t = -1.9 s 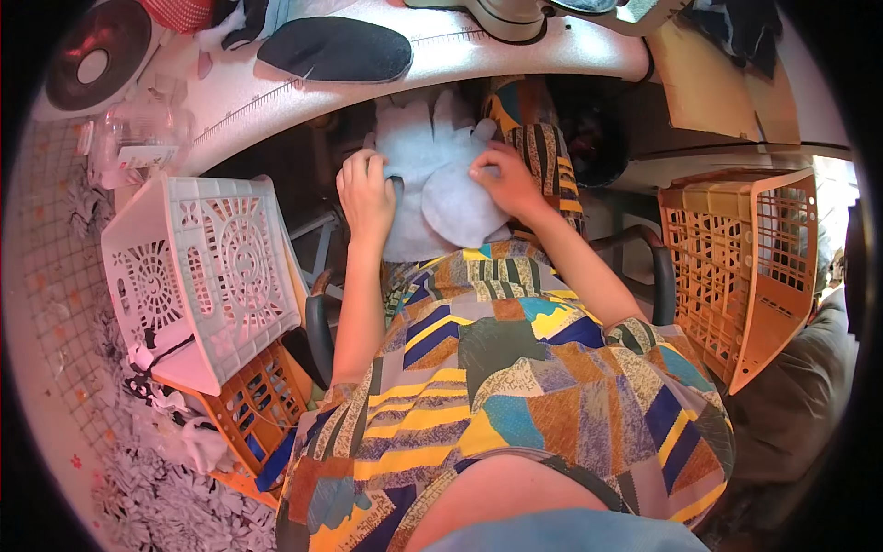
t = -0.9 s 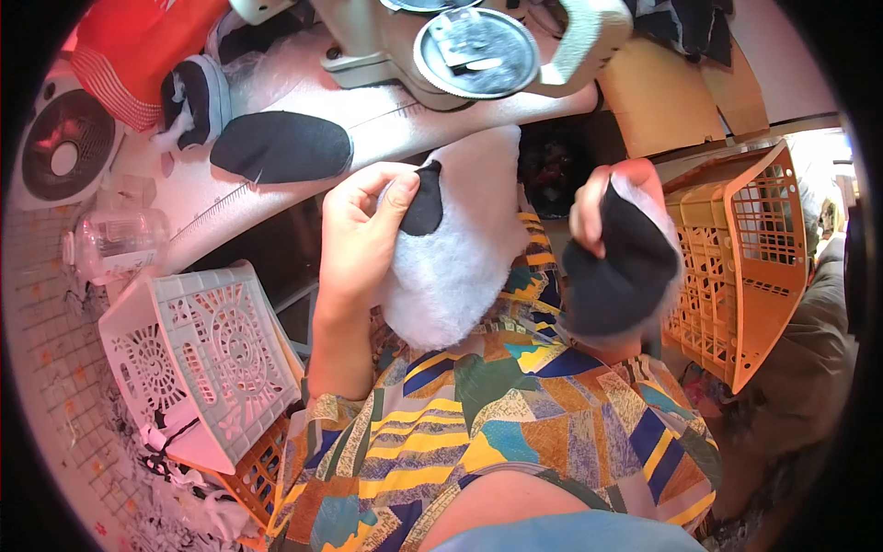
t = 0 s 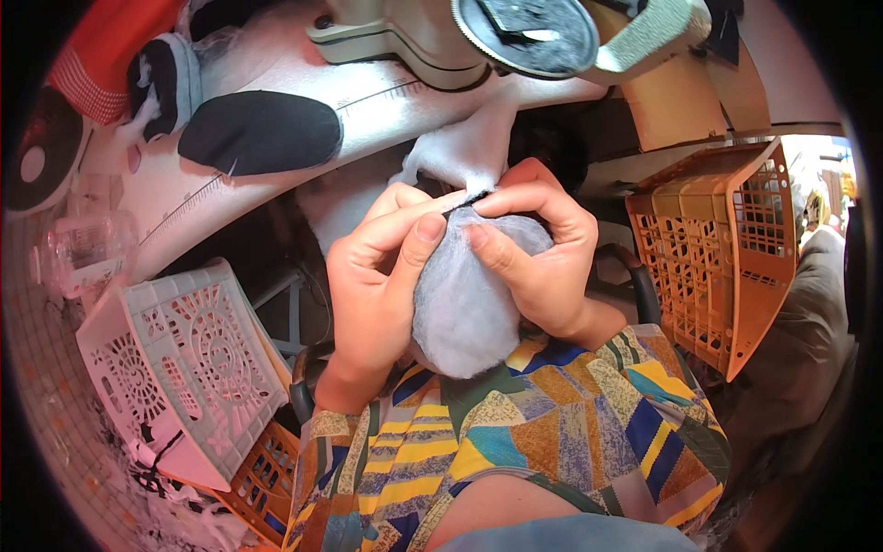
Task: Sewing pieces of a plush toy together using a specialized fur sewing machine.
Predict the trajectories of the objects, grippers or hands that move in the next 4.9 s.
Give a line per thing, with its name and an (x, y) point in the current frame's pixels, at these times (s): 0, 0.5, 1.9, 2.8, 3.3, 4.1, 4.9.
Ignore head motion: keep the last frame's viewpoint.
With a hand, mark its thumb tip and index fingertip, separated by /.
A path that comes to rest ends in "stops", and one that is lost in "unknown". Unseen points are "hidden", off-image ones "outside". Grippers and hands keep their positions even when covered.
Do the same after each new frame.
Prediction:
large black and white plush fabric piece: (462, 159) (485, 157) (379, 54) (399, 62) (383, 43) outside outside
small oval black and white plush piece: (466, 297) (486, 284) (437, 84) (457, 101) (432, 79) (462, 102) (477, 115)
left hand: (443, 221)/(464, 197) (491, 252)/(503, 202) (415, 19)/outside (442, 39)/outside (434, 104)/(421, 99) (429, 20)/(417, 7) (429, 41)/outside
right hand: (464, 234)/(473, 211) (485, 239)/(499, 220) (531, 17)/outside (547, 16)/outside (591, 178)/(659, 167) (459, 169)/(482, 124) (438, 186)/(456, 143)

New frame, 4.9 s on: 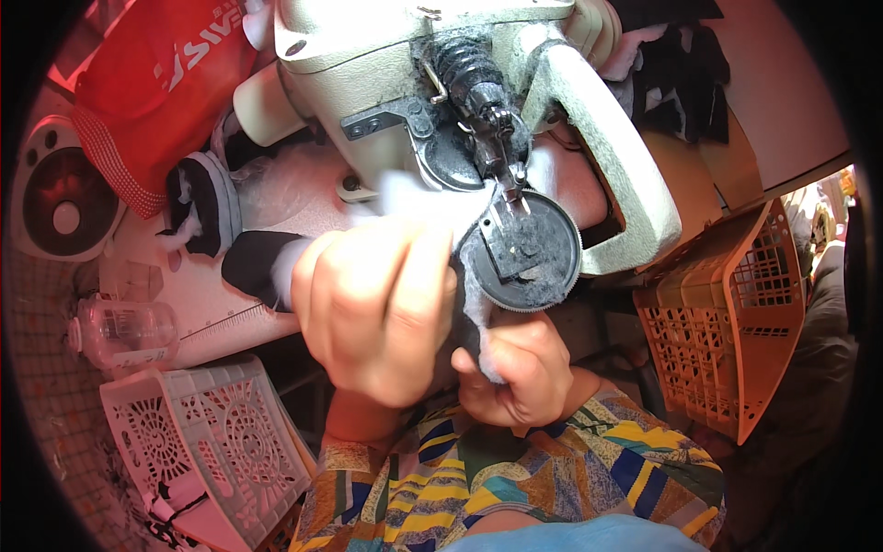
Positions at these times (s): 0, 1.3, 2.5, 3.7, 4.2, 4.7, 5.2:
large black and white plush fabric piece: (421, 210) (397, 203) (422, 297) (441, 201) (421, 212) (408, 227) (442, 239)
small oval black and white plush piece: (476, 297) (456, 286) (466, 299) (456, 294) (455, 295) (464, 278) (464, 282)
left hand: (436, 247)/(435, 221) (456, 245)/(428, 233) (326, 232)/(468, 216) (454, 179)/(413, 188) (430, 237)/(413, 228) (455, 219)/(444, 219) (433, 270)/(447, 259)
right hand: (447, 351)/(459, 330) (429, 346)/(454, 329) (474, 311)/(484, 274) (412, 350)/(431, 337) (417, 349)/(438, 348) (434, 325)/(442, 307) (463, 310)/(470, 277)

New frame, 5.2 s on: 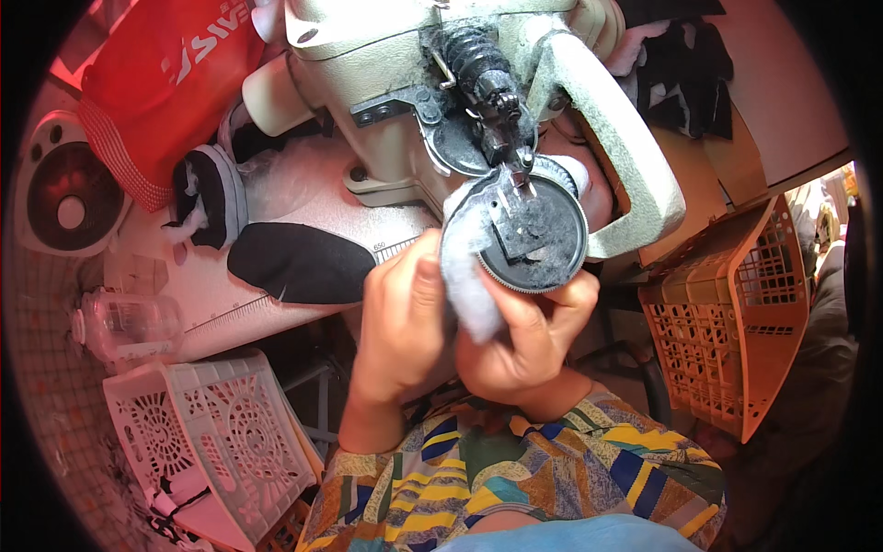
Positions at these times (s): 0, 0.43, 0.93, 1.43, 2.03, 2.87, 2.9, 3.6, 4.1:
large black and white plush fabric piece: (447, 228) (436, 220) (427, 200) (408, 237) (437, 253) (436, 205) (433, 210) (412, 238) (412, 208)
small oval black and white plush piece: (469, 269) (472, 283) (478, 278) (480, 272) (461, 278) (485, 277) (484, 277) (485, 253) (492, 259)
left hand: (437, 258)/(452, 249) (476, 274)/(459, 265) (411, 235)/(402, 201) (459, 204)/(459, 191) (409, 198)/(498, 221) (419, 233)/(413, 207) (418, 234)/(413, 206) (462, 206)/(461, 198) (449, 249)/(435, 239)
right hand: (468, 299)/(474, 263) (454, 346)/(456, 321) (440, 340)/(454, 327) (428, 317)/(441, 301) (458, 296)/(468, 253) (442, 331)/(440, 314) (440, 333)/(440, 316) (437, 307)/(449, 283) (487, 297)/(506, 277)

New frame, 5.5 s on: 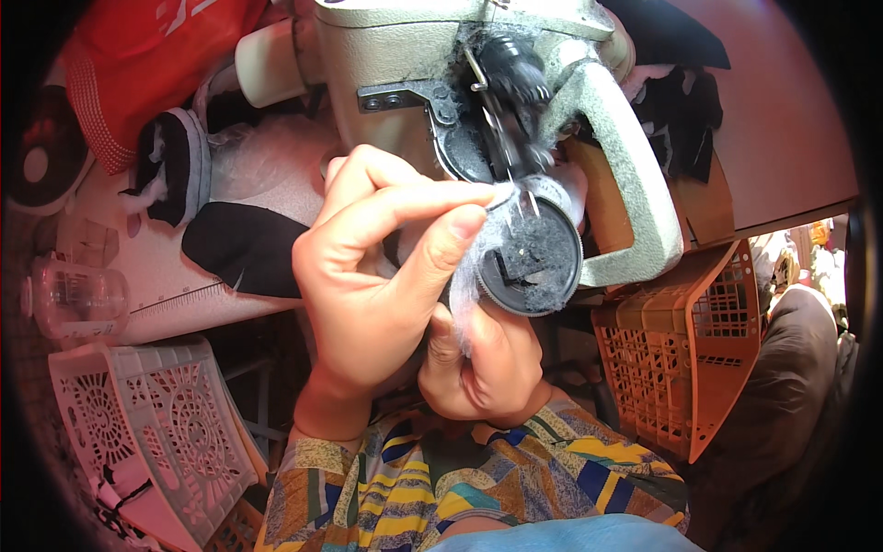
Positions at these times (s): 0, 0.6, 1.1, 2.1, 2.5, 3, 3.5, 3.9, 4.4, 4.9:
large black and white plush fabric piece: (417, 237) (400, 180) (412, 173) (413, 236) (422, 234) (407, 217) (399, 207) (414, 217) (407, 251) (434, 228)
small oval black and white plush piece: (469, 276) (477, 286) (456, 274) (463, 270) (470, 268) (469, 257) (438, 279) (455, 252) (427, 262) (462, 212)
left hand: (469, 218)/(462, 187) (453, 240)/(446, 218) (444, 218)/(436, 207) (461, 207)/(470, 184) (439, 223)/(434, 229) (423, 242)/(416, 237) (393, 230)/(390, 240) (396, 225)/(398, 207) (393, 238)/(374, 223) (401, 223)/(382, 182)
right hand: (432, 311)/(437, 278) (467, 300)/(480, 281) (402, 327)/(418, 316) (424, 316)/(431, 282) (434, 308)/(435, 274) (426, 315)/(440, 286) (513, 285)/(468, 234) (515, 286)/(481, 201) (445, 216)/(433, 205) (548, 229)/(506, 100)

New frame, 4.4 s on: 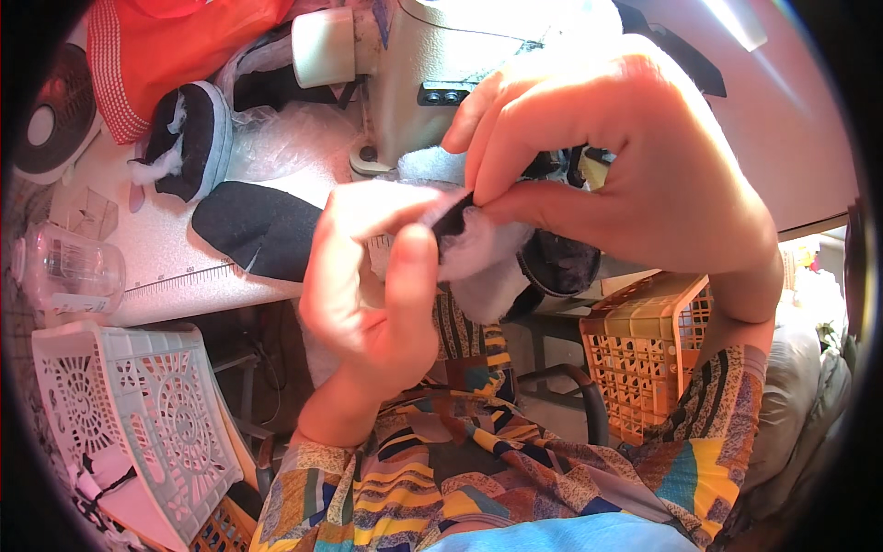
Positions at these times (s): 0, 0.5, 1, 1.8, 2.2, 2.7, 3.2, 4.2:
large black and white plush fabric piece: (462, 235) (463, 223) (468, 199) (535, 322) (514, 330) (477, 331) (483, 324) (490, 329)
small oval black and white plush piece: (480, 246) (490, 210) (507, 201) hidden hidden hidden hidden hidden
left hand: (447, 223)/(429, 207) (430, 216)/(418, 175) (487, 215)/(474, 191) (522, 220)/(505, 203) (514, 225)/(505, 202) (477, 214)/(484, 199) (495, 217)/(504, 197) (506, 231)/(506, 206)
right hand: (499, 205)/(498, 193) (598, 218)/(577, 115) (769, 256)/(725, 196) (570, 215)/(569, 190) (531, 216)/(546, 188) (492, 251)/(503, 215) (513, 240)/(517, 215) (523, 222)/(518, 201)

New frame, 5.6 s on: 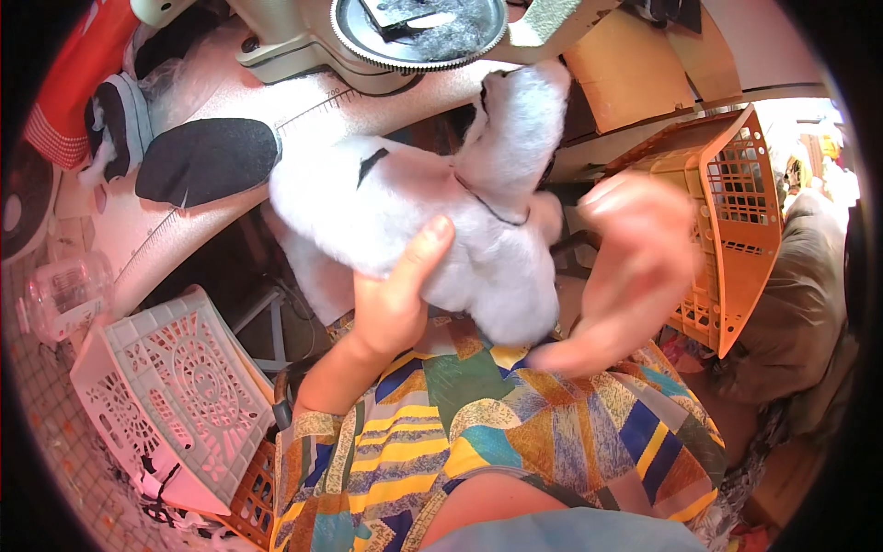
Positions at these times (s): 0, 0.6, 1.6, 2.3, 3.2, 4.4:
large black and white plush fabric piece: (421, 228) (463, 261) (428, 261) (417, 245) (399, 241) (364, 253)
small oval black and white plush piece: (513, 138) (459, 151) (497, 268) (477, 265) (427, 252) hidden
left hand: (442, 229)/(443, 180) (452, 227)/(425, 195) (412, 187)/(409, 154) (412, 186)/(414, 188) (344, 187)/(370, 216) (92, 187)/(80, 176)
right hand: (517, 327)/(579, 177) (468, 238)/(481, 221) (553, 290)/(408, 140) (540, 304)/(406, 167) (448, 183)/(414, 187) (417, 213)/(403, 172)

